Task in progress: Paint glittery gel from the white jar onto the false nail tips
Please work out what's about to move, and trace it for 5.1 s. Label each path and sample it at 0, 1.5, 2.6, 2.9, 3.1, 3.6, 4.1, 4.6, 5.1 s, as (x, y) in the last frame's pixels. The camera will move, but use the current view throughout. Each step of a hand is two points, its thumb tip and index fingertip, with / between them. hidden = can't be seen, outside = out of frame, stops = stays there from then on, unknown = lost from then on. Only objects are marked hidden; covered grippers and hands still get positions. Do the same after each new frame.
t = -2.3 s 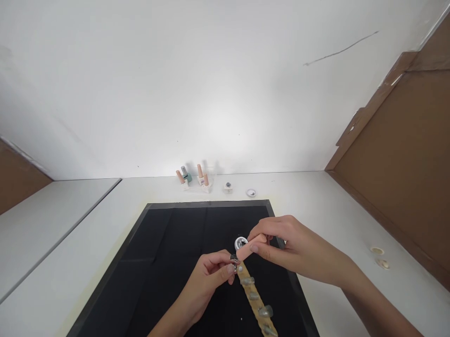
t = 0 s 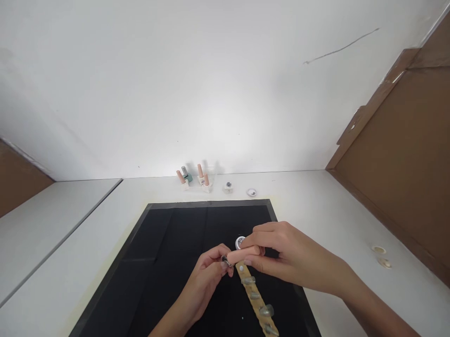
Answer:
pink-handled gel brush: (243, 254) (250, 249) (259, 247) (266, 242) stops
false nail tip on a metal stand: (226, 263) (233, 260) (235, 259) (236, 262) (240, 266) (245, 266) stops
left hand: (230, 262)/(232, 269) (239, 262)/(243, 268) (239, 263)/(241, 263) (241, 262)/(243, 260) (244, 265)/(244, 261) (247, 266)/(247, 264) (247, 266)/(248, 264) (247, 267)/(249, 265) (248, 267)/(251, 265)
right hand: (245, 255)/(246, 266) (254, 248)/(248, 256) (266, 244)/(262, 259) (273, 239)/(272, 256) (275, 240)/(274, 257) (278, 239)/(269, 254) stops

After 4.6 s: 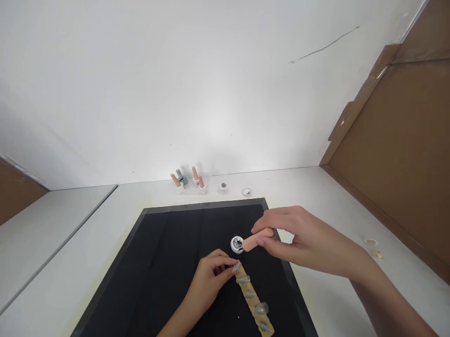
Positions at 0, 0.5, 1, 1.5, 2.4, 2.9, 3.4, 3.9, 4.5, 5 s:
false nail tip on a metal stand: (266, 327) (266, 327) (266, 327) (266, 327) (266, 327) (266, 327) (266, 327) (270, 317) (275, 306) (275, 306)
tan nail holder strip: (253, 299) (253, 299) (253, 299) (253, 299) (253, 299) (253, 299) (253, 299) (255, 295) (256, 290) (256, 290)
left hand: (240, 267)/(243, 264) (241, 266)/(245, 265) (241, 266)/(245, 266) (240, 266)/(243, 271) (238, 268)/(241, 269) (225, 261)/(219, 260) outside/(254, 332) unknown
right hand: (261, 238)/(254, 252) (260, 237)/(253, 251) (259, 237)/(256, 251) (260, 239)/(258, 255) (262, 238)/(262, 255) (261, 237)/(259, 251) (263, 234)/(255, 244) (264, 234)/(259, 249) (261, 235)/(264, 252) (262, 238)/(270, 254)

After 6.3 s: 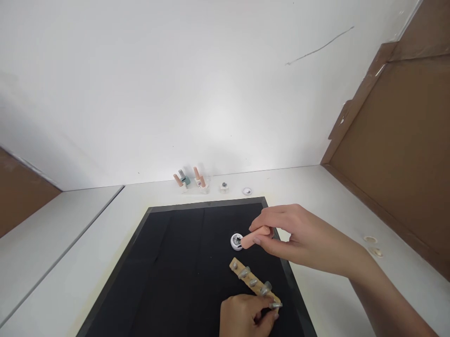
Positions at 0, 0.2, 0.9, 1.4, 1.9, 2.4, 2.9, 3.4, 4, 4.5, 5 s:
pink-handled gel brush: (255, 237) (254, 237) (254, 236) (261, 228) (250, 228) (244, 231) (245, 235) (242, 240) (231, 247) (231, 248) (236, 247)
false nail tip on a metal stand: (276, 305) (276, 307) (280, 315) (240, 274) (218, 255) stops
left hand: (270, 314)/(276, 305) (269, 316)/(275, 307) (277, 327)/(281, 317) (250, 282)/(244, 277) (227, 259)/(224, 254) (225, 261)/(225, 258) (226, 262)/(226, 259) (228, 264)/(224, 263) (229, 262)/(223, 262) (227, 263)/(219, 262) (224, 264)/(219, 260)
right hand: (258, 235)/(261, 252) (257, 235)/(263, 250) (258, 235)/(264, 249) (265, 226)/(261, 238) (253, 225)/(250, 237) (246, 227)/(244, 239) (246, 232)/(244, 244) (244, 239)/(248, 253) (231, 246)/(228, 257) (232, 249)/(227, 260) (238, 245)/(233, 256)

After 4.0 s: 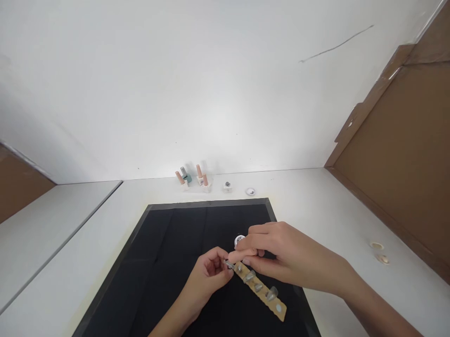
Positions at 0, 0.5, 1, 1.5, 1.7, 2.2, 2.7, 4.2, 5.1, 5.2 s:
pink-handled gel brush: (243, 255) (244, 256) (249, 254) (253, 252) (257, 242) (254, 242) (252, 241) (247, 256) (250, 257) (250, 256)
right hand: (245, 255)/(240, 265) (246, 258)/(240, 268) (251, 253)/(245, 263) (255, 250)/(250, 262) (258, 241)/(255, 254) (256, 240)/(250, 251) (256, 239)/(250, 251) (255, 257)/(242, 265) (257, 257)/(249, 269) (256, 256)/(247, 266)

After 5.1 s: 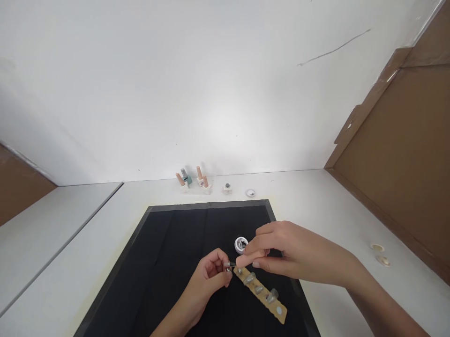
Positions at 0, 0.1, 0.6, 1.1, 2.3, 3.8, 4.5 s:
pink-handled gel brush: (250, 257) (251, 257) (256, 240) (253, 241) (253, 239) (247, 257) (248, 260)
right hand: (257, 257)/(249, 269) (256, 256)/(248, 267) (257, 238)/(250, 248) (252, 239)/(252, 250) (252, 238)/(250, 245) (255, 257)/(248, 269) (258, 260)/(237, 269)

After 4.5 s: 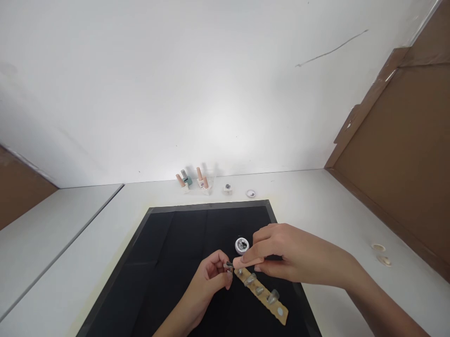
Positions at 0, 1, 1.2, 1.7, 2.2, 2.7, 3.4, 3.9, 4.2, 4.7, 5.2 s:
left hand: (235, 275)/(228, 271) (235, 274)/(228, 271) (235, 274)/(229, 270) (236, 275)/(228, 274) (236, 275)/(229, 272) (237, 275)/(230, 274) (239, 275)/(231, 276) stops
right hand: (258, 261)/(238, 270) (264, 260)/(245, 280) (264, 266)/(244, 281) (258, 258)/(239, 268) (263, 258)/(257, 274) (264, 261)/(242, 271) (265, 260)/(241, 275) (267, 259)/(249, 280) (265, 257)/(247, 279) (257, 259)/(240, 269) (262, 257)/(252, 268)

